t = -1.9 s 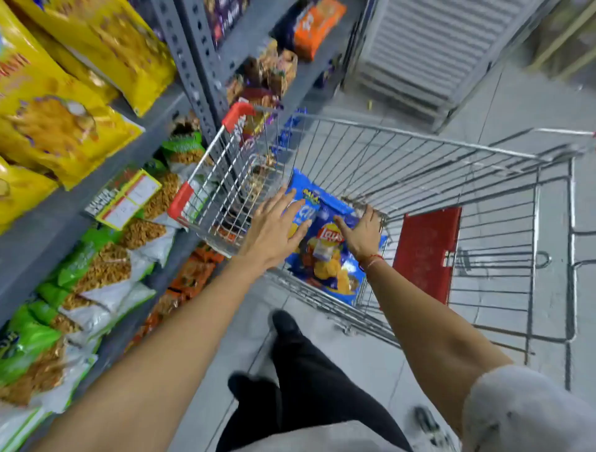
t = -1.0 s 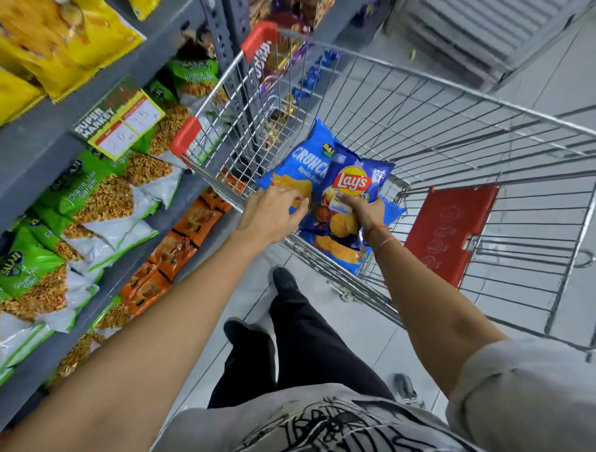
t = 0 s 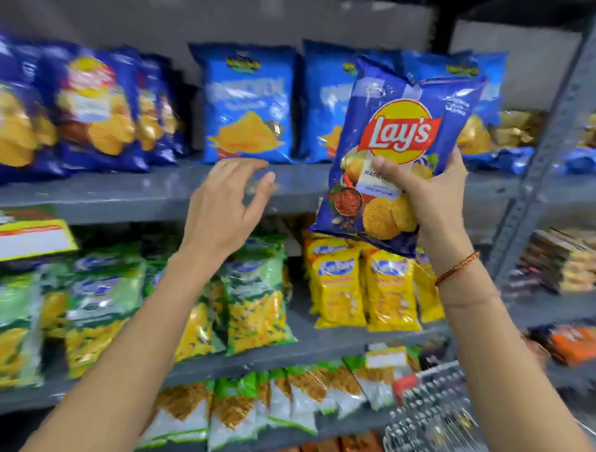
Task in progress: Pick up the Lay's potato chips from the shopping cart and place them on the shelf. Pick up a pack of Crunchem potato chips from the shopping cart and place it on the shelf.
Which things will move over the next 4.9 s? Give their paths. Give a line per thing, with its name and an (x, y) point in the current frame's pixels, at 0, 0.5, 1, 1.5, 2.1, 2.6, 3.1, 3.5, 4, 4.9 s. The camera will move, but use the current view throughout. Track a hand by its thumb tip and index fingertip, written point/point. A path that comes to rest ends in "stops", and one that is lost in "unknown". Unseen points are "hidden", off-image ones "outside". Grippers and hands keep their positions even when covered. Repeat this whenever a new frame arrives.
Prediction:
dark blue Lay's chips bag: (393, 158) (184, 116) (134, 123) (157, 123) stops
blue Balaji Crunchem chips bag: outside outside outside outside outside outside outside outside (565, 377) (449, 83)
left hand: (267, 174)/(263, 166) (80, 188)/(70, 184) (70, 186)/(81, 198) (99, 184)/(105, 190) (425, 326)/(419, 328) outside outside outside (547, 365)/(524, 354) (435, 107)/(416, 76)
right hand: (373, 163)/(408, 139) (140, 110)/(183, 83) (87, 113)/(138, 99) (161, 120)/(198, 108) (491, 336)/(512, 335) outside outside outside (580, 384)/(595, 383) (475, 49)/(485, 50)

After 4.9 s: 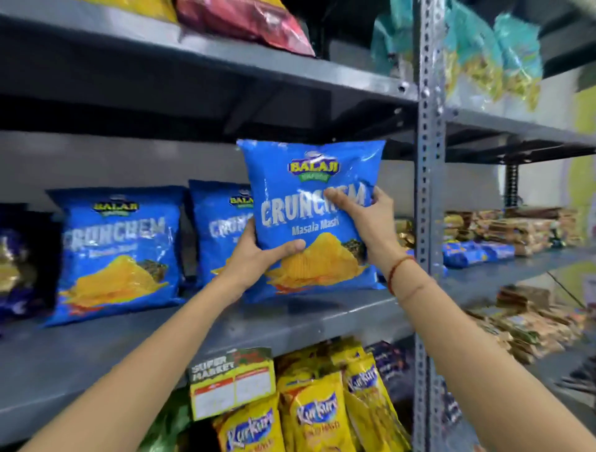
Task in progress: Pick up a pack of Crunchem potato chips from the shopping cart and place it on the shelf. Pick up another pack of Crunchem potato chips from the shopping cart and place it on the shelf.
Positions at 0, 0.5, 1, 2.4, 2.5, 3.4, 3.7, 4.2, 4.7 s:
blue Balaji Crunchem chips bag: (312, 219) (256, 249) (264, 246) stops
blue Balaji Crunchem chips bag: hidden hidden hidden outside outside outside (481, 379) (274, 203) (105, 244)
left hand: (301, 244)/(281, 214) (250, 264)/(229, 245) (304, 279)/(281, 249) outside outside outside (458, 431)/(415, 371) (244, 248)/(207, 211) (78, 267)/(60, 247)
right hand: (323, 194)/(336, 190) (265, 217)/(280, 220) (347, 262)/(359, 253) outside outside outside (487, 395)/(501, 388) (279, 202)/(299, 190) (96, 222)/(138, 225)

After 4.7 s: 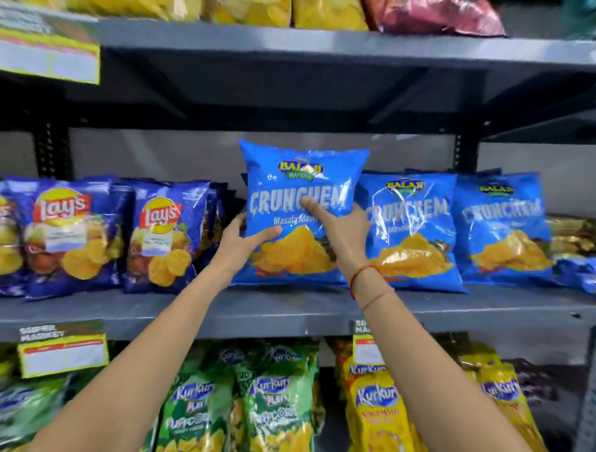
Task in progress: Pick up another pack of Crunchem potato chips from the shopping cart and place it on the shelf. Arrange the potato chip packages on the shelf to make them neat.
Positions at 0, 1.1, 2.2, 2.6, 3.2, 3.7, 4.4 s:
blue Balaji Crunchem chips bag: (298, 214) (288, 234) (288, 234) (288, 234) (292, 231) stops
left hand: (280, 230)/(263, 214) (162, 283)/(139, 265) (143, 301)/(120, 309) (191, 260)/(178, 257) (284, 225)/(269, 218) (285, 233)/(258, 213) (401, 239)/(356, 218)
right hand: (300, 197)/(317, 202) (167, 256)/(203, 227) (149, 260)/(188, 230) (242, 215)/(267, 202) (293, 218)/(312, 212) (298, 223)/(329, 204) (426, 209)/(453, 212)

